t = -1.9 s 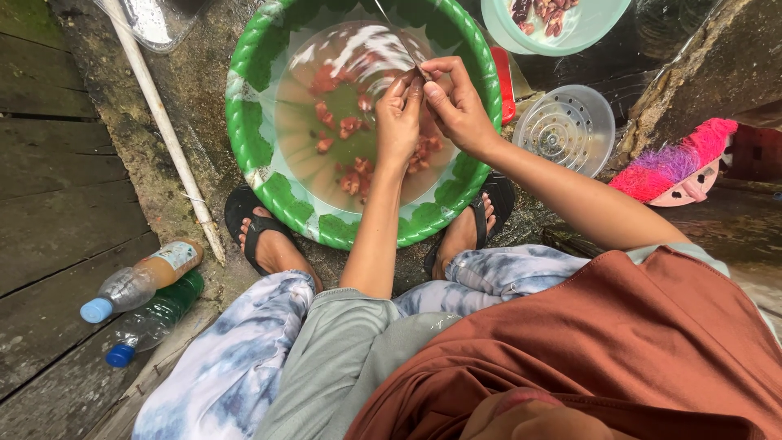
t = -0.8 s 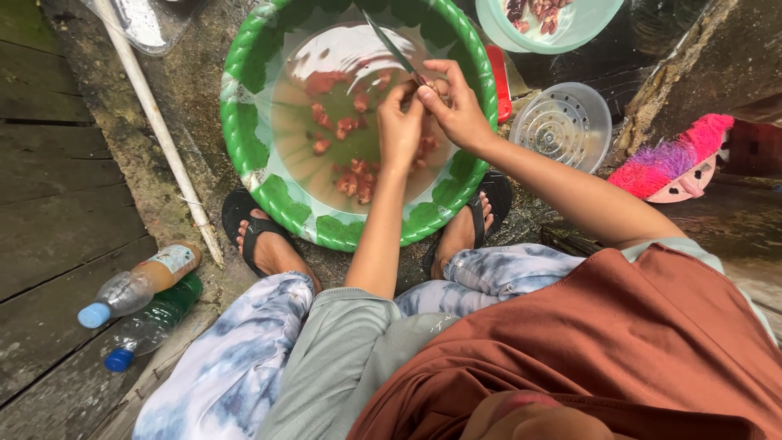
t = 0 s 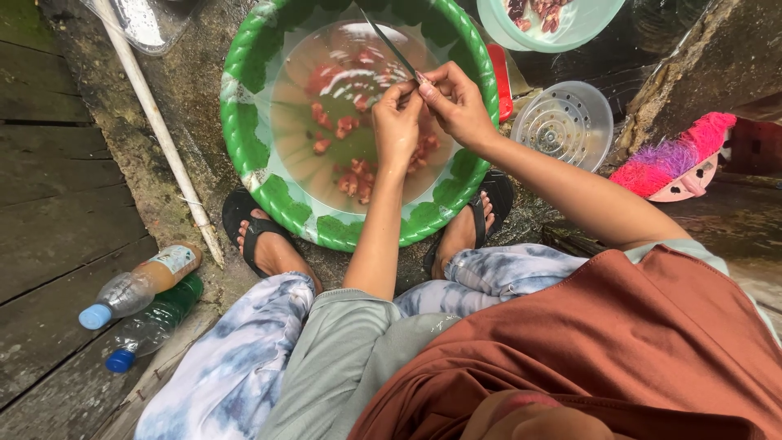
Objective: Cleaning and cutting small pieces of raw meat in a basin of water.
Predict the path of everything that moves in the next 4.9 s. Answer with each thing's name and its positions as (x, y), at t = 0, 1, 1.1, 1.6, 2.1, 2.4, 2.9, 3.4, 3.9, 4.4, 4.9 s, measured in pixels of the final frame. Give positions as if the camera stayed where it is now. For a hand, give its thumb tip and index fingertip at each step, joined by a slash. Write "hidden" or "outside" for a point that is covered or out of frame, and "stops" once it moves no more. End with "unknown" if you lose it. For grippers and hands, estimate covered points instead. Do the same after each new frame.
knife with wooden handle: (412, 73) (438, 72) (444, 63) (517, 41) (430, 85) (411, 81) (411, 81) (420, 72) (422, 69) (421, 80) (422, 79)
small piece of raw meat: (417, 81) (419, 77) (428, 67) (551, 19) hidden hidden hidden hidden hidden hidden hidden
small piece of raw meat: hidden hidden hidden hidden (406, 95) (407, 79) (407, 77) (413, 75) (417, 73) (411, 75) (419, 82)
left hand: (420, 87)/(421, 81) (405, 84)/(413, 75) (407, 86)/(409, 72) (398, 148)/(397, 131) (405, 98)/(407, 101) (401, 83)/(398, 75) (394, 80)/(404, 72) (407, 80)/(415, 73) (411, 78)/(420, 72) (406, 78)/(413, 68) (418, 84)/(425, 79)
right hand: (424, 87)/(424, 81) (450, 60)/(437, 91) (452, 53)/(443, 98) (527, 4)/(509, 28) (438, 84)/(427, 85) (425, 95)/(414, 74) (425, 103)/(417, 73) (432, 94)/(422, 71) (433, 85)/(424, 66) (430, 92)/(417, 65) (432, 92)/(424, 77)

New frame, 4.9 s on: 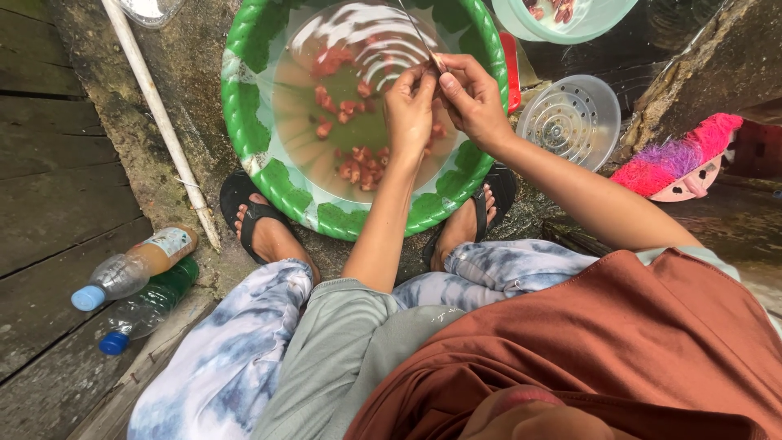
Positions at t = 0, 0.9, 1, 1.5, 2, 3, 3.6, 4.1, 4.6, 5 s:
knife with wooden handle: (435, 62) (445, 68) (446, 65) (560, 24) (445, 80) (430, 65) (436, 58) (452, 62) (535, 28) (457, 50)
small piece of raw meat: (431, 66) (424, 65) (427, 65) (540, 12) hidden hidden hidden hidden hidden hidden
small piece of raw meat: hidden hidden hidden hidden (417, 92) (428, 64) (435, 71) (435, 68) hidden hidden
left hand: (430, 67)/(437, 63) (415, 69)/(427, 70) (413, 71)/(424, 66) (407, 121)/(403, 112) (419, 94)/(417, 90) (425, 69)/(429, 62) (434, 75)/(443, 76) (422, 77)/(416, 56) (402, 102)/(396, 85) (422, 122)/(421, 109)
right hand: (445, 77)/(436, 61) (461, 51)/(442, 95) (461, 48)/(443, 89) outside/(551, 14) (452, 72)/(444, 72) (440, 89)/(436, 54) (442, 73)/(444, 68) (466, 42)/(449, 92) outside/(535, 9) (464, 46)/(453, 49)

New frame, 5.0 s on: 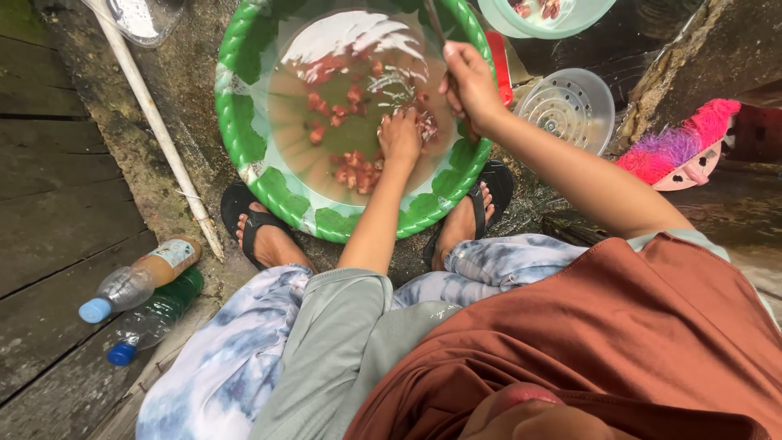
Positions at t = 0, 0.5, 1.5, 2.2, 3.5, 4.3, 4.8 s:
knife with wooden handle: (445, 51) (436, 74) (424, 64) (411, 79) (422, 57) (420, 62) (438, 63)
small piece of raw meat: hidden hidden (411, 63) (411, 65) (391, 66) (416, 67) (416, 59)
left hand: (417, 124)/(415, 112) (412, 117)/(403, 118) (413, 69)/(401, 42) (408, 68)/(408, 48) (397, 67)/(401, 66) (422, 73)/(418, 71) (403, 68)/(414, 65)
right hand: (451, 47)/(441, 51) (443, 74)/(432, 80) (437, 66)/(415, 55) (419, 93)/(418, 54) (430, 69)/(421, 40) (431, 70)/(423, 60) (448, 41)/(438, 90)

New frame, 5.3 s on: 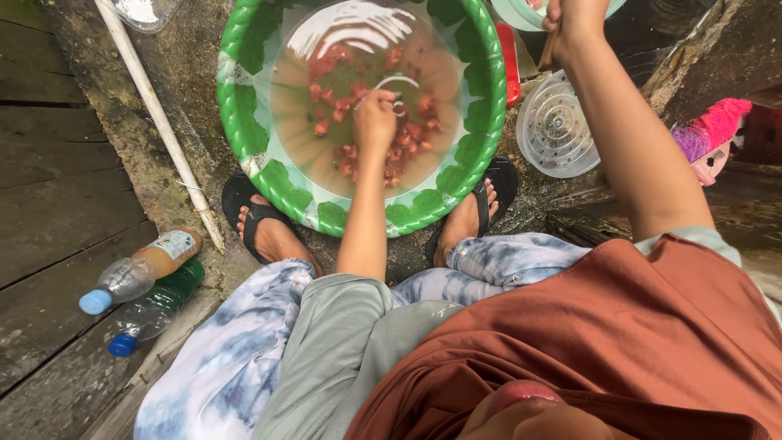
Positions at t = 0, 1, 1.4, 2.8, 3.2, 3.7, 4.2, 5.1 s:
knife with wooden handle: (440, 61) (431, 70) (426, 60) (435, 65) (444, 70) (434, 68) (448, 51) (415, 64)
left hand: (382, 100)/(389, 95) (413, 71)/(417, 52) (421, 68)/(419, 47) (413, 72)/(418, 49) (413, 75)/(420, 46) (413, 76)/(419, 49) (388, 91)/(385, 80) (411, 69)/(417, 63)

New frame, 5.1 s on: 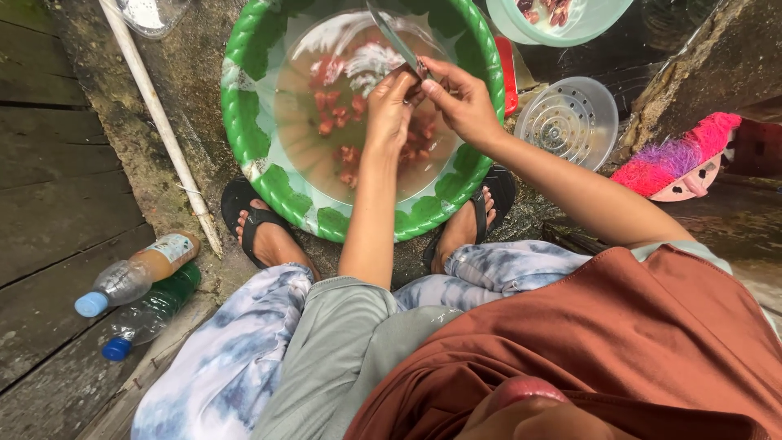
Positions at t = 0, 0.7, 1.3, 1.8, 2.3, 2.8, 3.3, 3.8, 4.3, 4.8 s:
knife with wooden handle: (415, 67) (442, 59) (417, 70) (419, 60) (426, 54) (481, 34) (502, 31) (433, 76) (432, 66) (418, 72)
small piece of raw meat: (419, 66) (405, 59) (412, 56) (422, 57) (422, 55) (475, 18) hidden hidden hidden hidden
small piece of raw meat: hidden hidden hidden hidden hidden hidden hidden (415, 86) (424, 73) (420, 66)
left hand: (412, 73)/(418, 67) (400, 67)/(401, 53) (408, 67)/(407, 52) (420, 73)/(422, 61) (426, 68)/(419, 52) (390, 77)/(379, 56) (400, 142)/(400, 129) (420, 94)/(414, 87) (417, 77)/(415, 69) (411, 73)/(411, 63)
right hand: (426, 88)/(420, 60) (435, 71)/(446, 49) (424, 82)/(416, 51) (428, 76)/(428, 65) (439, 63)/(435, 69) (488, 17)/(484, 37) (502, 16)/(504, 14) (441, 82)/(429, 73) (443, 71)/(424, 64) (429, 89)/(424, 55)

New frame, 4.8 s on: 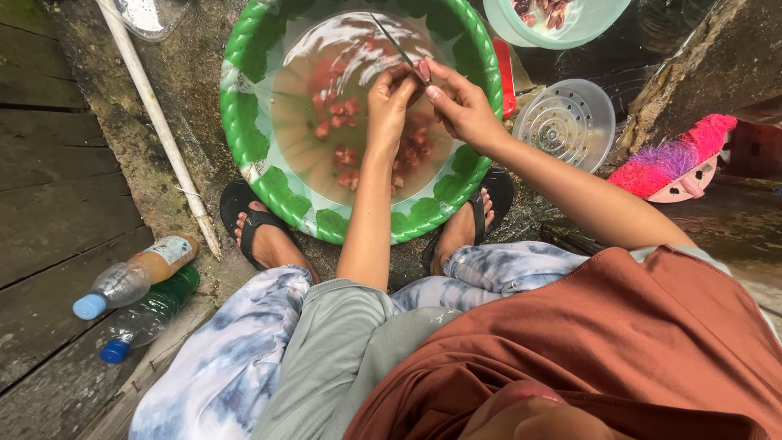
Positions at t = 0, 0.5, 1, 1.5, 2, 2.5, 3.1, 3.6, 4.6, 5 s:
knife with wooden handle: (419, 76) (422, 74) (422, 68) (430, 69) (439, 67) (430, 72) (433, 63) (433, 96) (480, 60) hidden
small piece of raw meat: (422, 70) (419, 67) (427, 68) (433, 73) (419, 70) (413, 65) (419, 60) (435, 49) (470, 25) hidden
left hand: (412, 76)/(412, 66) (412, 77)/(415, 63) (418, 73)/(427, 65) (428, 77)/(438, 75) (407, 72)/(416, 70) (408, 68)/(411, 64) (414, 68)/(413, 61) (375, 103)/(369, 88) (413, 95)/(406, 56) (415, 142)/(418, 126)
right hand: (431, 92)/(425, 58) (433, 90)/(427, 59) (433, 88)/(425, 57) (438, 81)/(437, 70) (451, 65)/(435, 63) (442, 76)/(426, 66) (441, 74)/(428, 56) (431, 99)/(432, 90) (464, 53)/(471, 31) (521, 5)/(516, 12)

